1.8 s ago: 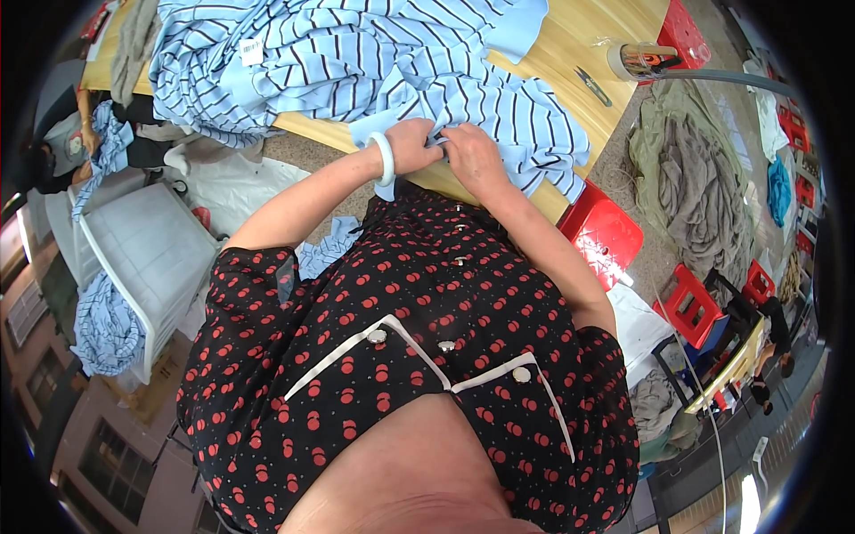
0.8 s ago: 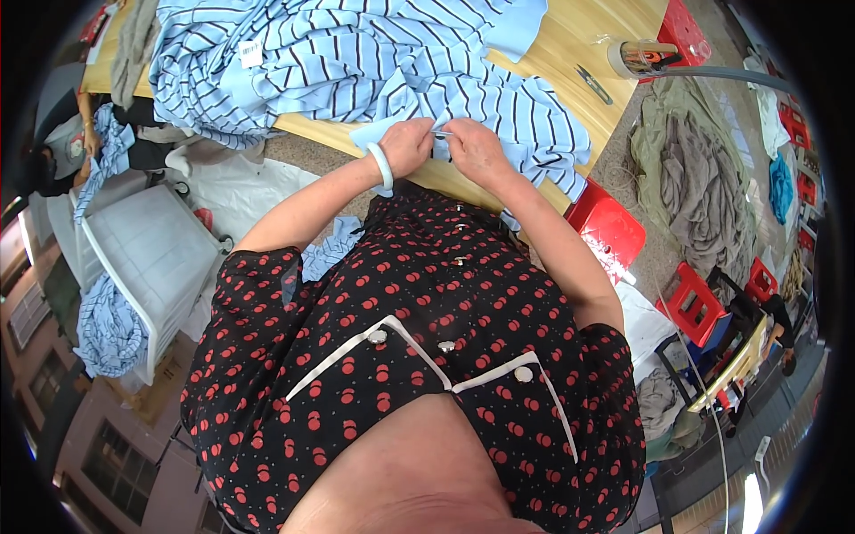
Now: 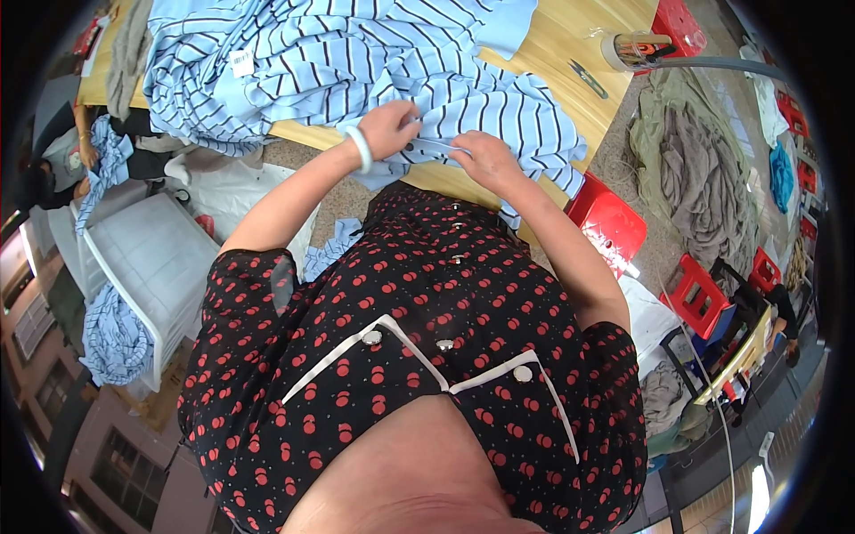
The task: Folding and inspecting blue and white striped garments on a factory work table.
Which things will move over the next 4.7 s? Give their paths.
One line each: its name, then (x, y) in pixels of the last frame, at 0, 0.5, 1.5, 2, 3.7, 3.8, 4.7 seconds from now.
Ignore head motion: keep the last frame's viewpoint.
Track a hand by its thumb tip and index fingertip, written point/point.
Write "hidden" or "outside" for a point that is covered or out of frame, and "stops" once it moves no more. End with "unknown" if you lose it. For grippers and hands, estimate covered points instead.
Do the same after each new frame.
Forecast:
left hand: (421, 130)/(415, 122) (436, 138)/(438, 132) (442, 128)/(434, 133) (444, 123)/(438, 125) (441, 130)/(438, 129) (441, 129)/(438, 128) (454, 140)/(449, 128)
right hand: (454, 155)/(454, 151) (456, 153)/(455, 149) (452, 141)/(447, 135) (454, 136)/(453, 127) (464, 132)/(459, 126) (464, 132)/(458, 126) (463, 151)/(464, 148)

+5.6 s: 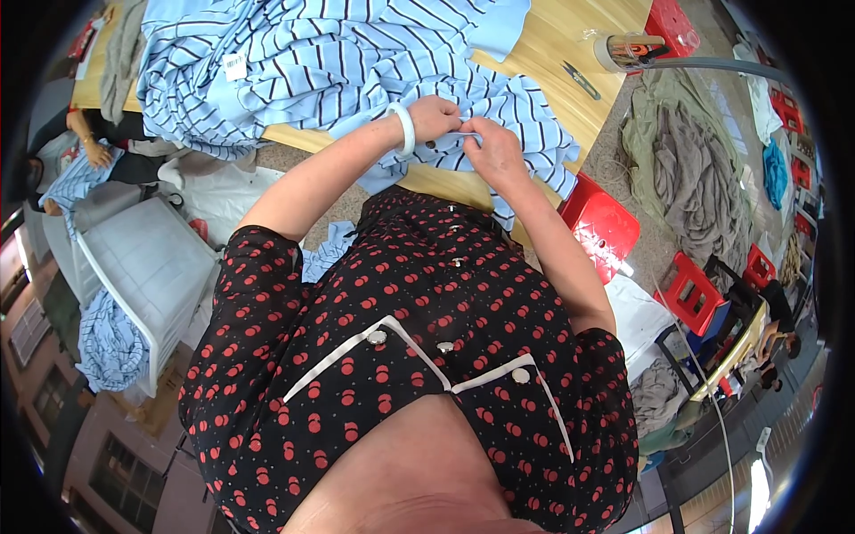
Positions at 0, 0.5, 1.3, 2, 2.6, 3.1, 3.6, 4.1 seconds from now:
left hand: (460, 126)/(452, 131) (460, 126)/(454, 133) (450, 131)/(449, 129) (448, 130)/(449, 128) (461, 135)/(465, 133) (483, 144)/(489, 145) (481, 131)/(477, 134) (485, 126)/(476, 129)
right hand: (471, 139)/(466, 130) (471, 136)/(472, 129) (473, 135)/(471, 133) (473, 133)/(474, 130) (476, 144)/(474, 136) (494, 140)/(488, 131) (499, 136)/(495, 128) (502, 135)/(499, 125)

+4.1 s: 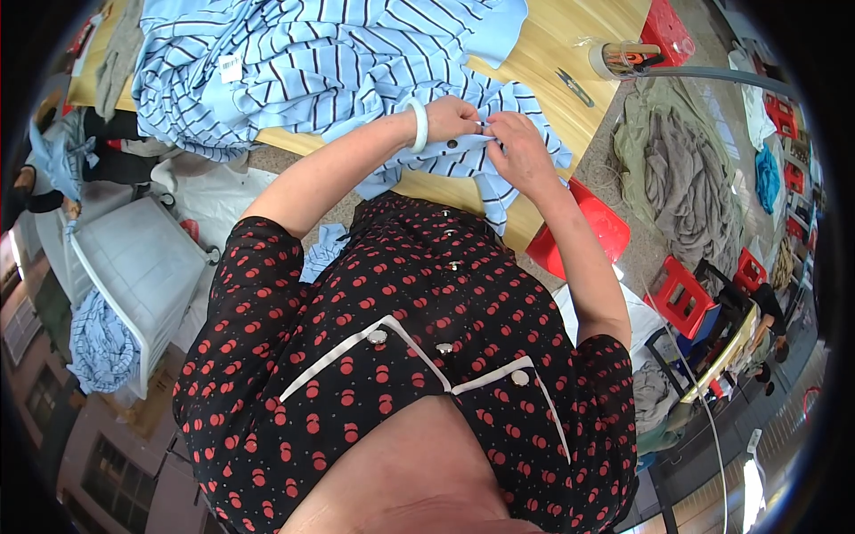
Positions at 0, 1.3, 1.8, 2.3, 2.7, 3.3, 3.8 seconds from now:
light blue striped polo shirt: (481, 109) (473, 114) (479, 129) (471, 192) (431, 306) (349, 492) hidden
left hand: (479, 133)/(470, 135) (470, 140)/(468, 137) (475, 154)/(477, 146) (489, 217)/(497, 188) (353, 329)/(341, 316) (316, 471)/(320, 480) (319, 198)/(308, 191)
right hand: (496, 142)/(493, 133) (488, 143)/(486, 134) (497, 155)/(495, 150) (517, 206)/(509, 205) (461, 236)/(448, 232) (424, 247)/(421, 245) (483, 76)/(494, 71)

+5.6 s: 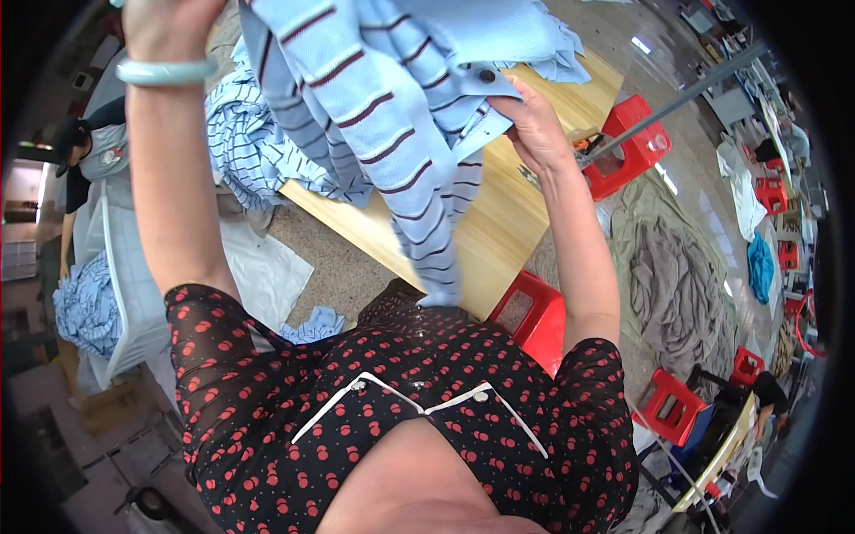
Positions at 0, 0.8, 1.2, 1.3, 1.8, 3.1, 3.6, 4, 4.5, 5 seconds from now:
light blue striped polo shirt: (394, 113) (424, 198) (425, 196) (426, 196) (406, 191) (421, 194) (421, 185) (428, 183) (422, 191) (418, 181)
left hand: outside (403, 165)/(401, 161) (414, 183)/(411, 206) (407, 177)/(411, 198) (350, 142)/(359, 148) (398, 175)/(397, 183) (400, 164)/(403, 169) (410, 156)/(403, 163) (397, 200)/(394, 202) (404, 189)/(401, 191)
right hand: (485, 95)/(475, 79) (444, 172)/(430, 157) (455, 154)/(456, 155) (453, 151)/(456, 157) (454, 177)/(449, 165) (399, 198)/(408, 194) (407, 203)/(411, 198) (402, 210)/(406, 206) (410, 220)/(411, 217) (411, 191)/(408, 187)

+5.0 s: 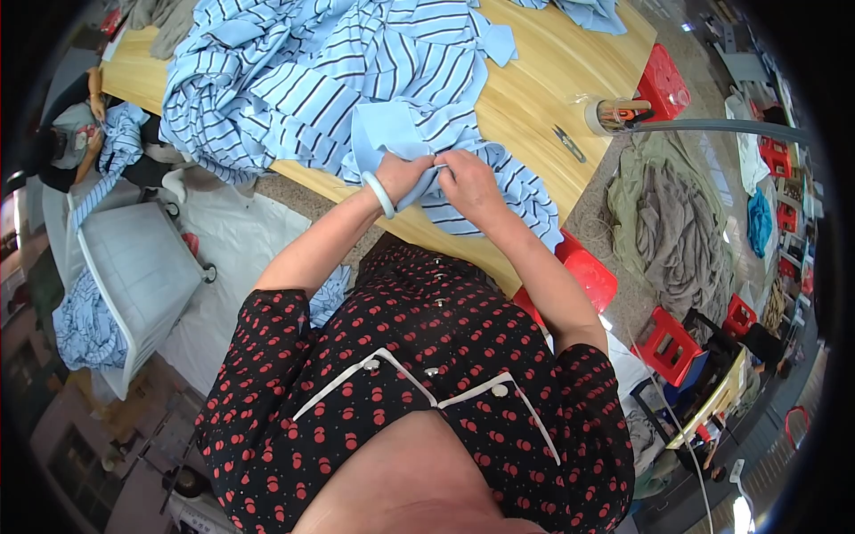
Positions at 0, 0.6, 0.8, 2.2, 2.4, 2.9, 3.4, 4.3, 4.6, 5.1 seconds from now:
light blue striped polo shirt: (458, 160) (471, 174) (470, 173) (464, 163) stops
left hand: (433, 161)/(427, 159) (431, 157)/(426, 158) (428, 155)/(425, 159) (423, 165)/(417, 169) (416, 165)/(410, 169) (394, 161)/(385, 167) (415, 176)/(409, 169) (427, 147)/(422, 148) (424, 168)/(415, 165) (433, 161)/(425, 158)
right hand: (448, 171)/(442, 165) (443, 167)/(440, 163) (441, 165)/(439, 157) (446, 164)/(441, 161) (440, 163)/(435, 161) (432, 175)/(432, 171) (441, 195)/(441, 190) (439, 181)/(438, 177) stops

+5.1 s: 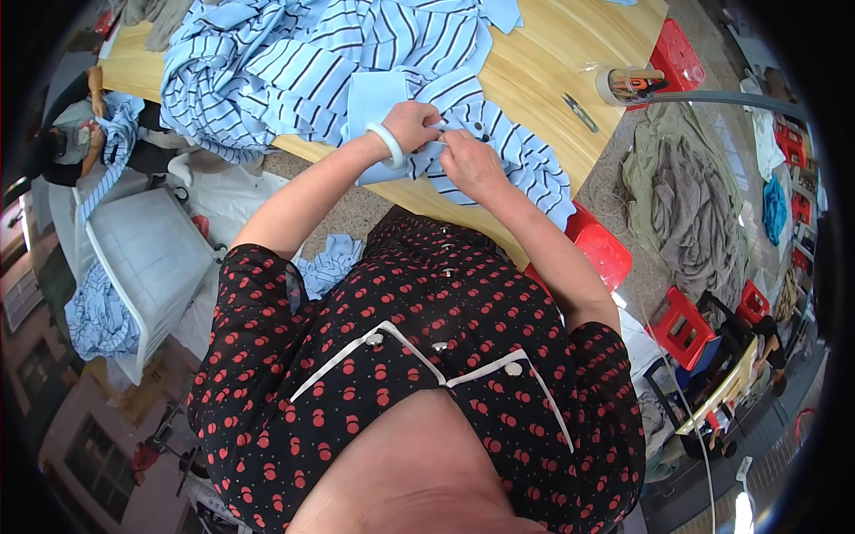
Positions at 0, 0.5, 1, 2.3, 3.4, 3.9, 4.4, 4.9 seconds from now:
left hand: (437, 130)/(427, 128) (439, 133)/(428, 143) (436, 141)/(427, 140) (417, 146)/(420, 142) (442, 138)/(422, 134) (450, 119)/(444, 117) (453, 127)/(437, 135) (450, 142)/(442, 140)
right hand: (448, 150)/(446, 142) (447, 148)/(445, 138) (450, 143)/(447, 137) (442, 147)/(442, 142) (454, 156)/(451, 154) (460, 146)/(457, 137) stops

